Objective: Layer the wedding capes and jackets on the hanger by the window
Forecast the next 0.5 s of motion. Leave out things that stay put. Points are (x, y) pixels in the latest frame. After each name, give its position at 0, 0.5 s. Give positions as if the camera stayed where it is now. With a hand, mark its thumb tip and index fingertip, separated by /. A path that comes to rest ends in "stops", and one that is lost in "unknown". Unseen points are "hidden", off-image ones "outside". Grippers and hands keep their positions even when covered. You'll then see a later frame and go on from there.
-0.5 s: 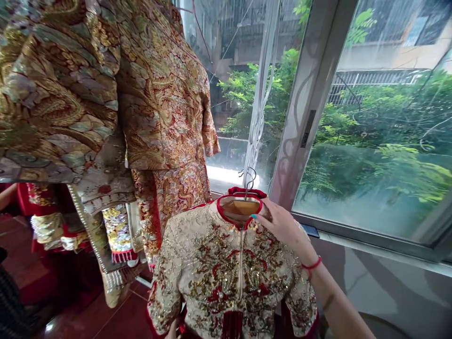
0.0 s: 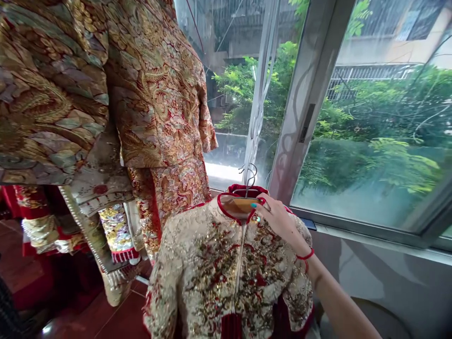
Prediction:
cream and gold embroidered jacket with red trim: (234, 268) (235, 257)
right hand: (254, 203)/(253, 203) (305, 238)/(303, 243)

